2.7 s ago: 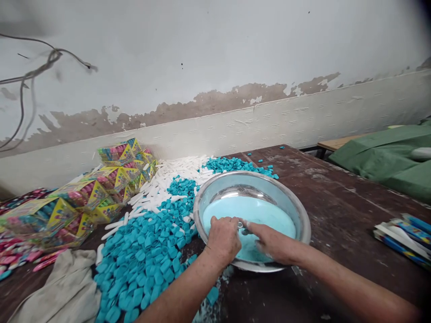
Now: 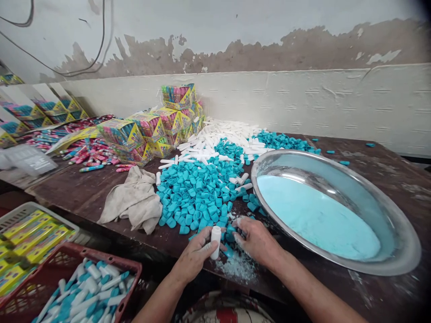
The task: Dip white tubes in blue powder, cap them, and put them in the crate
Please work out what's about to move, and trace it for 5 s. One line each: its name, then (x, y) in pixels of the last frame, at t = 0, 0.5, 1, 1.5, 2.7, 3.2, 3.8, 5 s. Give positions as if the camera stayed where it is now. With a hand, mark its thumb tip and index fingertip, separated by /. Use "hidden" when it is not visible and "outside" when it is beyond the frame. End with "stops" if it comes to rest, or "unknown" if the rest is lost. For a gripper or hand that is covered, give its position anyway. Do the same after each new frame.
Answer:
white plastic tube: (215, 242) (212, 247) (211, 250) (212, 252) (230, 263) (230, 259) (217, 261) hidden
blue plastic cap: hidden hidden hidden hidden (241, 258) (239, 255) (227, 254) hidden
left hand: (218, 240)/(224, 230) (216, 244)/(223, 238) (215, 247)/(223, 242) (216, 249)/(223, 244) (239, 274)/(228, 270) (230, 260)/(225, 259) (225, 268)/(217, 264) (106, 302)/(100, 286)
right hand: (236, 233)/(232, 231) (245, 232)/(240, 237) (242, 238)/(239, 236) unknown

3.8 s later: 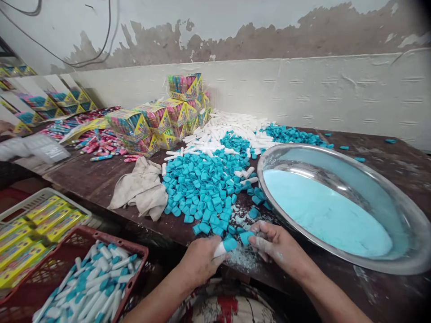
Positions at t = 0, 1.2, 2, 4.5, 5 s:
left hand: (227, 256)/(220, 253) (116, 280)/(110, 265) (237, 242)/(239, 227) (212, 201)/(211, 188) unknown

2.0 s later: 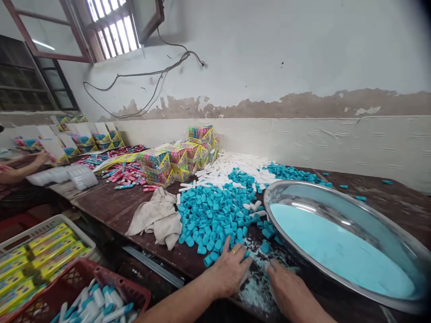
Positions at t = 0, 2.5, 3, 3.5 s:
steel bowl of blue powder: (347, 244) (347, 244) (347, 244) (333, 235)
left hand: (253, 274)/(253, 259) (224, 232)/(223, 218) unknown
right hand: (279, 279)/(265, 271) outside/(334, 307) outside/(371, 309) (395, 289)/(369, 287)

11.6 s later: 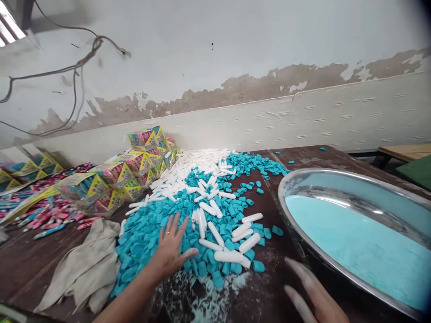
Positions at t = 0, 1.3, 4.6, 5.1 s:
steel bowl of blue powder: (364, 238) (364, 238) (369, 239) (328, 239)
left hand: (195, 245)/(188, 216) (149, 233)/(150, 216) unknown
right hand: (283, 271)/(282, 248) (163, 230)/(156, 218) (423, 302)/(411, 283) unknown

